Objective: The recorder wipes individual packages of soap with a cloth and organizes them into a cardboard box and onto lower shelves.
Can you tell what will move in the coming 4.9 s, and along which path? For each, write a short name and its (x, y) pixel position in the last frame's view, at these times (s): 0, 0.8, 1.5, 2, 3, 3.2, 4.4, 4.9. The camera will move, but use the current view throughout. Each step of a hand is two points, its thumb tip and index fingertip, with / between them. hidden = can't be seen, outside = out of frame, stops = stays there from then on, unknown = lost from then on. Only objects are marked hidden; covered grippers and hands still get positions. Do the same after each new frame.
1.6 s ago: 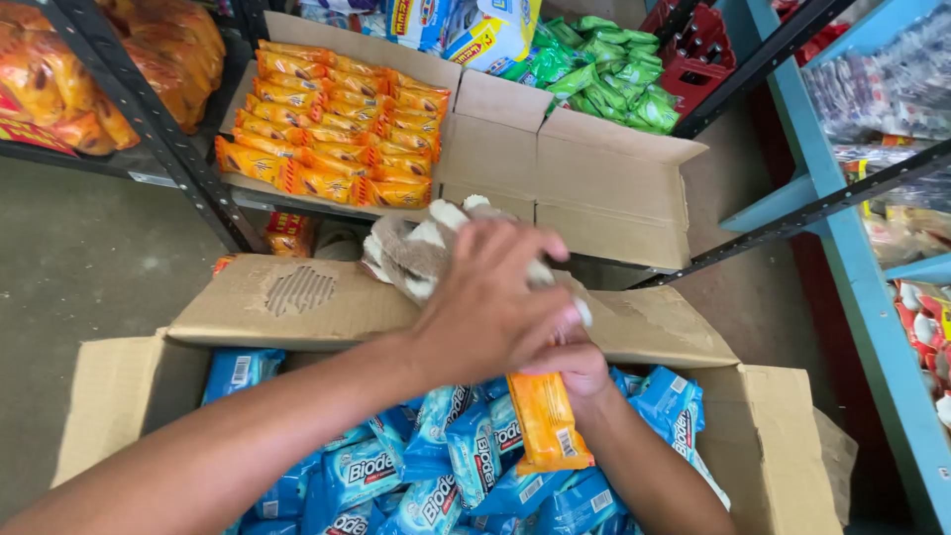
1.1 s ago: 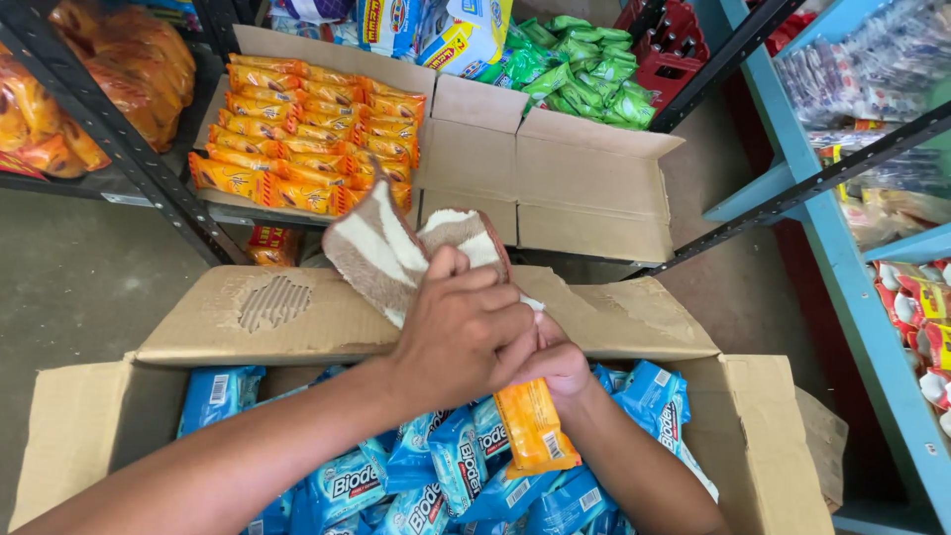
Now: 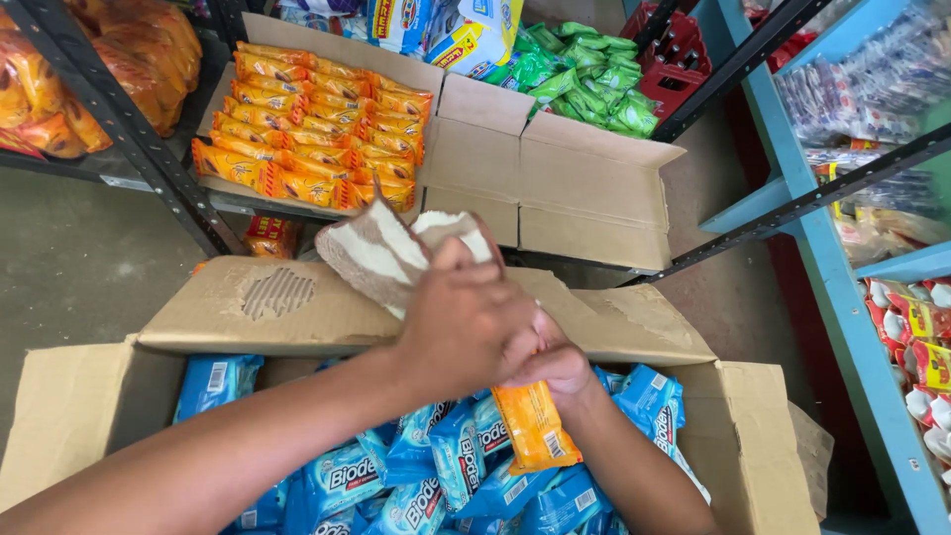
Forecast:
brown and white striped cloth: (380, 256) (479, 266) (339, 178) outside (403, 416) (409, 378) (389, 361) (400, 356)
strip of orange soap packets: (535, 425) (517, 377) (513, 283) outside hidden hidden (505, 376) (492, 360)
left hand: (533, 315)/(512, 324) (501, 254)/(488, 237) (380, 87)/(300, 197) outside (407, 333)/(440, 293) (441, 249)/(449, 216) (481, 246)/(470, 209) (459, 222)/(448, 201)
right hand: (496, 382)/(469, 280) (498, 385)/(461, 275) (662, 332)/(515, 239) outside unknown

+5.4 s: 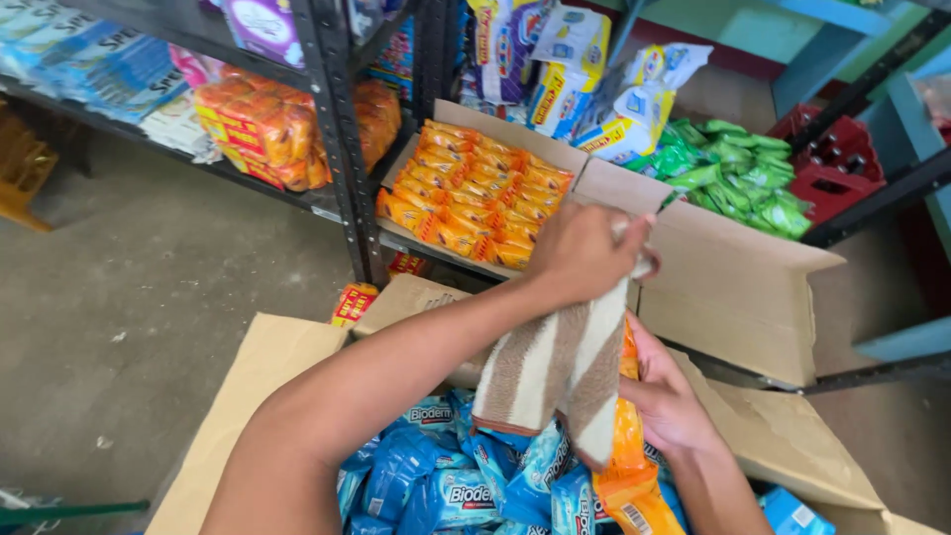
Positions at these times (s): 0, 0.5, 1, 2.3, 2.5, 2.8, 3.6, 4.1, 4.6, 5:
brown and white striped cloth: (557, 357) (559, 379) (552, 388) (539, 402) (542, 395) (529, 366) (525, 384) (523, 375) (522, 352) (532, 344)
strip of orange soap packets: (630, 446) (624, 428) (623, 440) (631, 453) (633, 438) (620, 409) (644, 417) (633, 411) (633, 389) (667, 422)
left hand: (642, 228)/(623, 255) (639, 254)/(657, 235) (666, 319)/(687, 293) (666, 338)/(694, 305) (660, 286)/(663, 266) (636, 224)/(637, 216) (645, 294)/(676, 266) (635, 274)/(641, 243) (573, 193)/(571, 186) (674, 435)/(715, 412)
right hand: (604, 395)/(594, 306) (610, 384)/(610, 315) (609, 389)/(629, 319) (627, 406)/(629, 333) (609, 405)/(625, 305) (603, 443)/(602, 319) (643, 419)/(624, 315) (634, 419)/(608, 307) (656, 379)/(608, 317) (747, 346)/(722, 327)

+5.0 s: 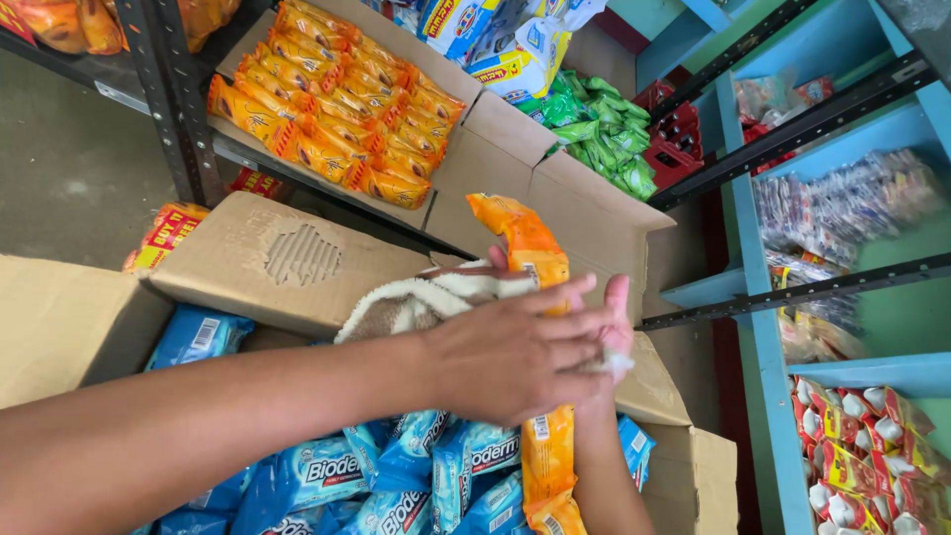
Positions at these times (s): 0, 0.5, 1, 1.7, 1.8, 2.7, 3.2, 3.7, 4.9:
brown and white striped cloth: (423, 300) (417, 310) (419, 316) (392, 392) stops
strip of orange soap packets: (545, 372) (539, 365) (548, 374) (562, 362) (558, 357) (681, 169) (535, 135) (495, 150) (462, 133)
left hand: (561, 390)/(599, 366) (560, 397)/(595, 358) (509, 232)/(498, 232) (493, 260)/(510, 210) (516, 176)/(529, 173) (559, 273)/(557, 179) (460, 191)/(462, 159) (386, 214)/(385, 166) (455, 151)/(445, 118)
right hand: (619, 300)/(600, 283) (614, 308)/(603, 279) (638, 287)/(544, 252) (538, 359)/(527, 278) (533, 349)/(531, 252) (853, 185)/(786, 93) (709, 108)/(615, 79) (564, 159)/(613, 102) (508, 109)/(524, 39)

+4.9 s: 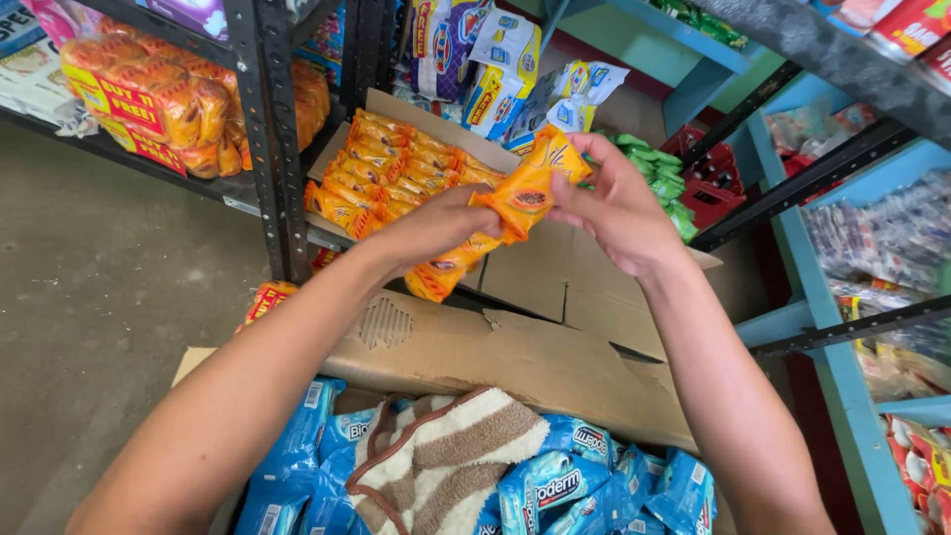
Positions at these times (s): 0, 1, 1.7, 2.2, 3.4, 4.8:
brown and white striped cloth: (443, 453) (443, 453) (443, 453) (443, 453) (443, 453) (421, 416)
strip of orange soap packets: (505, 211) (421, 195) (417, 202) (418, 196) (426, 210) (426, 210)
left hand: (500, 225)/(488, 193) (371, 191)/(373, 175) (338, 183)/(351, 175) (399, 246)/(404, 182) (581, 344)/(546, 347) (502, 331)/(493, 337)
right hand: (543, 191)/(553, 132) (480, 201)/(493, 207) (474, 238)/(481, 214) (455, 266)/(458, 197) (669, 447)/(654, 382) (899, 402)/(798, 367)

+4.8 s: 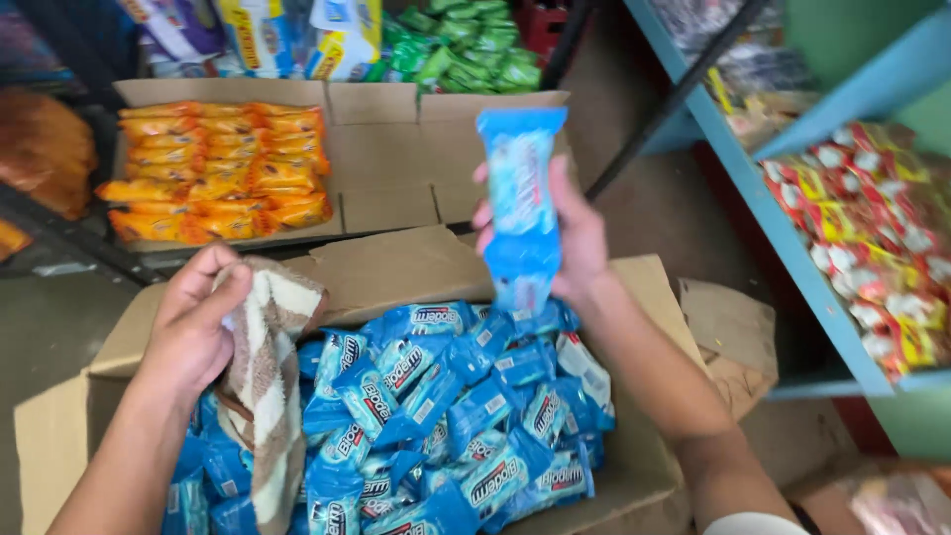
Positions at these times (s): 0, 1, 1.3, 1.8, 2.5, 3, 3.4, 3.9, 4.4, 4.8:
brown and white striped cloth: (267, 372) (283, 381) (282, 372) (247, 329) (274, 392) (284, 399) (293, 422) (288, 401) (287, 426) (283, 416)
strip of blue Bioderm soap packets: (522, 215) (474, 298) (691, 219) (389, 271) (317, 338) (313, 338) (376, 325) (332, 332) (354, 346) (351, 316)
left hand: (241, 275)/(235, 285) (272, 321)/(244, 301) (276, 314)/(252, 293) (166, 273)/(146, 257) (246, 246)/(266, 274) (273, 268)/(266, 235) (314, 295)/(313, 246) (262, 252)/(289, 249) (289, 303)/(283, 296) (238, 268)/(251, 265)
right hand: (561, 163)/(482, 174) (532, 295)/(516, 277) (936, 137)/(910, 96) (400, 201)/(386, 197) (332, 362)/(294, 306) (347, 357)/(296, 284) (369, 328)/(335, 259) (371, 354)/(322, 290) (386, 343)/(350, 273) (405, 347)/(366, 284)

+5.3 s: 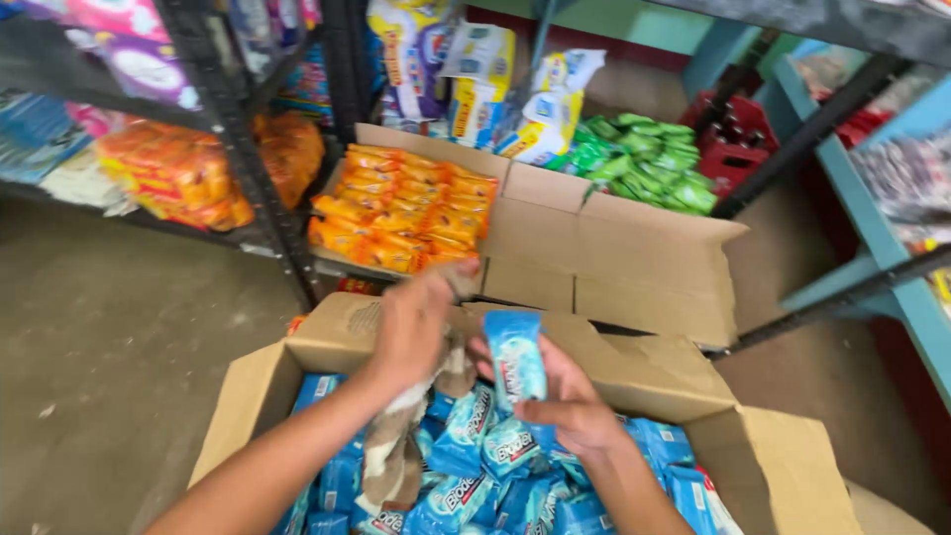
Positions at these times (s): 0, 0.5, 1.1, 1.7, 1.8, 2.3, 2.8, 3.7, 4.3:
brown and white striped cloth: (401, 438) (432, 394) (456, 370) (437, 387) (427, 441) (420, 437) (429, 442) (459, 356) (498, 380)
strip of blue Bioderm soap packets: (514, 372) (524, 426) (535, 341) (528, 421) (525, 391) (527, 396) (525, 411) (518, 434) (495, 420)
left hand: (448, 288)/(473, 282) (549, 374)/(560, 306) (568, 435)/(595, 378) (548, 402)/(568, 349) (534, 357)/(554, 306) (533, 376)/(562, 324) (536, 383)/(568, 338) (546, 405)/(577, 365) (524, 370)/(506, 350)
right hand: (517, 417)/(500, 325) (538, 429)/(514, 338) (616, 319)/(539, 331) (600, 331)/(561, 349) (602, 326)/(514, 319) (601, 324)/(535, 327) (591, 329)/(512, 328) (506, 451)/(491, 377) (497, 445)/(500, 382)

